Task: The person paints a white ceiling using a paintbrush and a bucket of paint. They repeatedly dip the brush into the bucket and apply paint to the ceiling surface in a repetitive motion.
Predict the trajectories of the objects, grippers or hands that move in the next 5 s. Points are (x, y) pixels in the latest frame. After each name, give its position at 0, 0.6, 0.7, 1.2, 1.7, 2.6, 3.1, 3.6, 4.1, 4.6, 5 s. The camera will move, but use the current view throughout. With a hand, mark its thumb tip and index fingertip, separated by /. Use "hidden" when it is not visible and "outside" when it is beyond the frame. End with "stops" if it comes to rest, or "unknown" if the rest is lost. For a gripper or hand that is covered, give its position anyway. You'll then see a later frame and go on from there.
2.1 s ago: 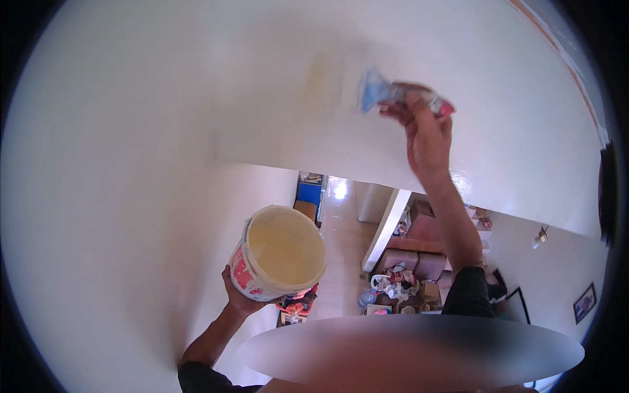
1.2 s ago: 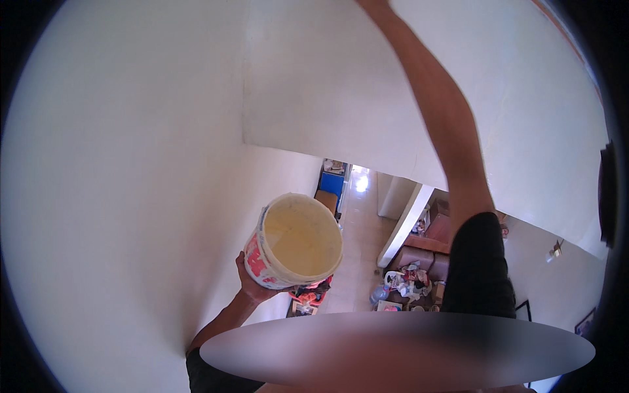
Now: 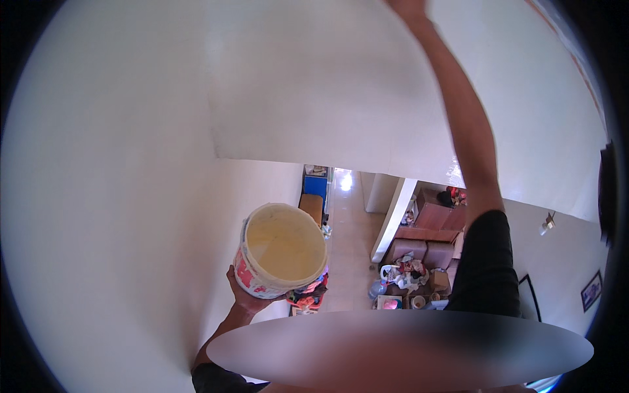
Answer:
white and red paint bucket: (280, 251) (279, 253) (278, 254) (279, 252) (284, 264) (297, 283) (288, 270) (291, 268) (287, 266) (277, 262) (263, 261)
paintbrush with red-tipped handle: hidden hidden hidden (505, 27) (335, 248) (286, 291) (304, 256) (316, 249) (357, 224) (491, 208) (408, 181)
left hand: (230, 263)/(267, 251) (231, 264)/(267, 253) (233, 264)/(268, 253) (232, 262)/(267, 251) (229, 273)/(262, 262) (240, 276)/(269, 273) (238, 272)/(272, 267) (240, 271)/(277, 264) (242, 267)/(277, 261) (236, 268)/(272, 263) (233, 272)/(268, 264)
right hand: outside outside outside (502, 17)/(498, 21) (355, 258)/(342, 242) (296, 297)/(283, 291) (320, 249)/(311, 249) (338, 237)/(327, 237) (380, 218)/(371, 215) (494, 217)/(499, 210) (395, 194)/(409, 179)

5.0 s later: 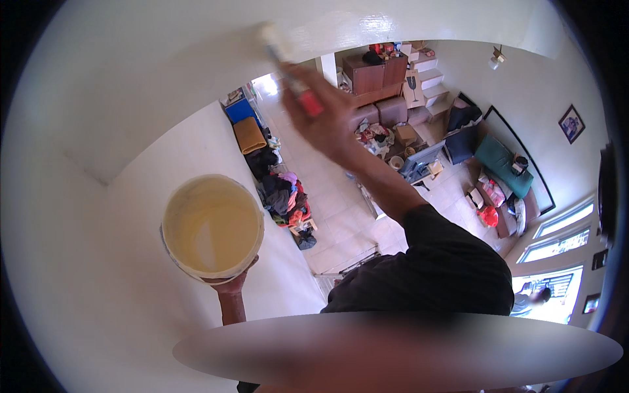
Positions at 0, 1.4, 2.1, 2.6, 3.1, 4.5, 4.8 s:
white and red paint bucket: (212, 229) (199, 265) (201, 269) (203, 266) (207, 264) (215, 262) (214, 256)
paintbrush with red-tipped handle: (287, 71) (434, 50) (415, 42) (233, 80) (393, 23) (453, 56) (400, 65)
left hand: (195, 259)/(220, 227) (200, 294)/(213, 251) (203, 297)/(215, 256) (207, 299)/(217, 251) (208, 297)/(220, 252) (215, 296)/(231, 252) (214, 290)/(230, 246)
right hand: (281, 92)/(286, 69) (434, 54)/(438, 47) (417, 50)/(421, 41) (243, 99)/(240, 74) (385, 30)/(394, 21) (454, 60)/(455, 57) (403, 78)/(409, 67)

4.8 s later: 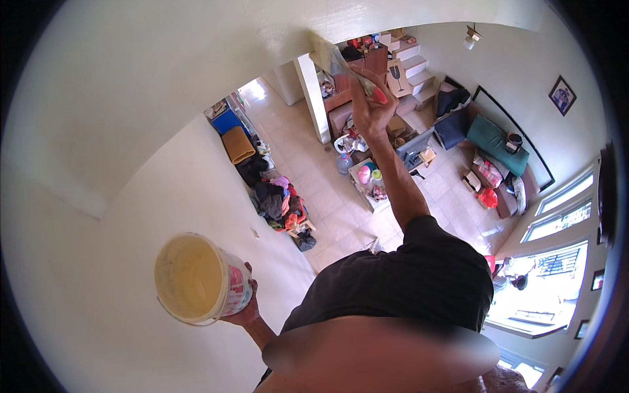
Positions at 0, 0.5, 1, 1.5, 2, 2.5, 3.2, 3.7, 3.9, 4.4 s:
white and red paint bucket: (201, 279) (211, 277) (260, 243) (250, 235) (260, 254) (271, 246) (243, 243) (234, 257) stops
paintbrush with red-tipped handle: (345, 68) (354, 58) (254, 242) (266, 241) (231, 253) (245, 260) (238, 227) (295, 26) (151, 114) (339, 10)
left hand: (206, 309)/(215, 268) (215, 305)/(227, 267) (215, 280)/(236, 248) (214, 300)/(221, 257) (220, 285)/(233, 253) (237, 291)/(241, 261) (225, 284)/(230, 255) (220, 296)/(222, 269) stops
right hand: (351, 82)/(356, 68) (374, 70)/(373, 60) (270, 238)/(256, 237) (281, 244)/(272, 233) (251, 260)/(233, 251) (251, 263)/(236, 261) (249, 213)/(240, 210) (292, 36)/(297, 16) (154, 138)/(145, 114) (344, 12)/(348, 6)

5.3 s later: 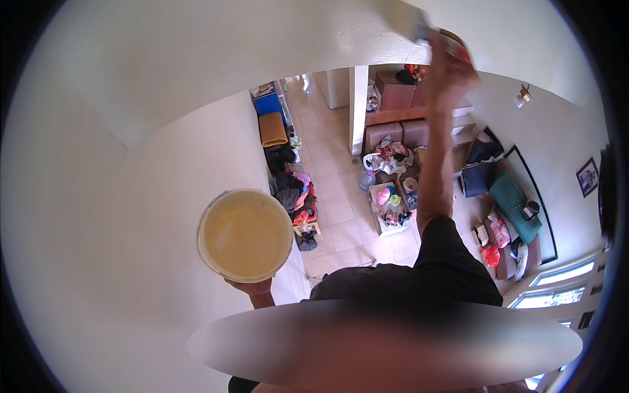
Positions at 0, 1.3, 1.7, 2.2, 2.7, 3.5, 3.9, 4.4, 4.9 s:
white and red paint bucket: (246, 236) (241, 241) (252, 230) (266, 221) (280, 206) (272, 199) (290, 213) (284, 202) hidden
paintbrush with red-tipped handle: (429, 34) (235, 68) (457, 41) (290, 216) (301, 204) (264, 191) (266, 208) (276, 215) (399, 45)
left hand: (222, 266)/(232, 241) (220, 272)/(234, 244) (223, 258)/(241, 230) (230, 248)/(256, 220) (224, 252)/(248, 216) (219, 232)/(238, 204) (224, 233)/(248, 211) (238, 230)/(263, 204) unknown
right hand: (434, 35)/(437, 28) (236, 85)/(235, 64) (468, 48)/(467, 43) (306, 228)/(297, 218) (316, 207)/(310, 197) (286, 208)/(266, 195) (278, 218)/(261, 215) (283, 221)/(266, 216) (417, 59)/(418, 44)

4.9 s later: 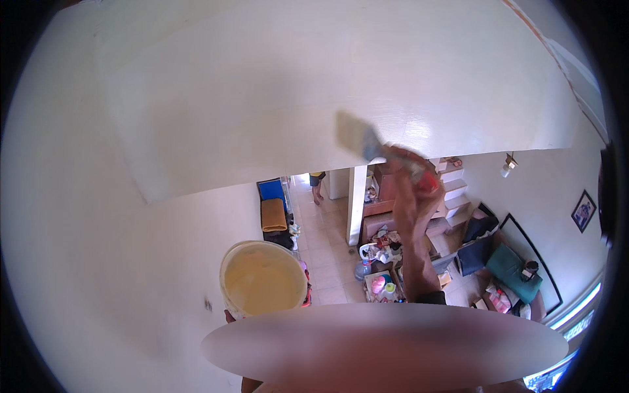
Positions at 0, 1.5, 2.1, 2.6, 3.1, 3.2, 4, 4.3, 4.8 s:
white and red paint bucket: hidden (242, 294) (245, 296) (243, 290) (246, 296) (244, 297) (246, 296) (240, 296) (250, 284)
paintbrush with red-tipped handle: (381, 151) (220, 145) (413, 117) (277, 108) (317, 86) (260, 99) (380, 68) (196, 106) (265, 284)
right hand: (396, 162)/(397, 148) (224, 157)/(224, 138) (405, 123)/(414, 113) (278, 116)/(276, 108) (307, 102)/(315, 87) (254, 115)/(257, 98) (371, 73)/(379, 66) (199, 123)/(201, 109) (277, 293)/(267, 283)

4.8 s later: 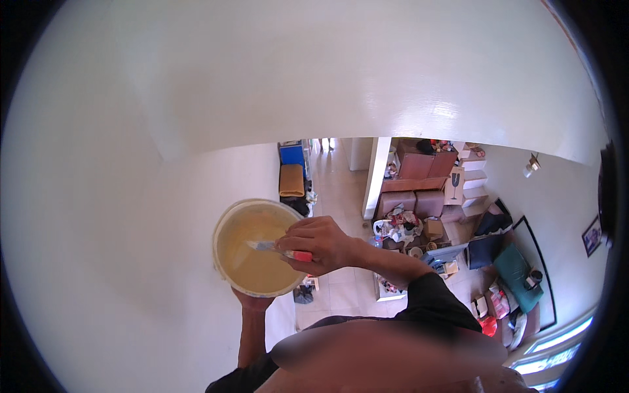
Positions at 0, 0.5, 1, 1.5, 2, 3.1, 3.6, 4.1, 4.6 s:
white and red paint bucket: (261, 248) (278, 236) (273, 229) (278, 222) (280, 230) (247, 248) (247, 251) hidden hidden
paintbrush with red-tipped handle: (276, 249) (298, 237) (286, 227) (263, 215) (267, 239) (207, 48) (475, 44) (201, 58) (477, 45)
left hand: (233, 269)/(257, 253) (218, 278)/(250, 245) (220, 257)/(243, 231) (219, 246)/(240, 224) (237, 256)/(266, 236) (219, 277)/(242, 255) (222, 277)/(245, 256) unknown
right hand: (288, 259)/(278, 248) (307, 238)/(301, 230) (300, 236)/(295, 221) (278, 227)/(262, 220) (279, 240)/(264, 233) (210, 56)/(217, 44) (471, 40)/(475, 41) (208, 66)/(212, 57) (474, 39)/(477, 40)

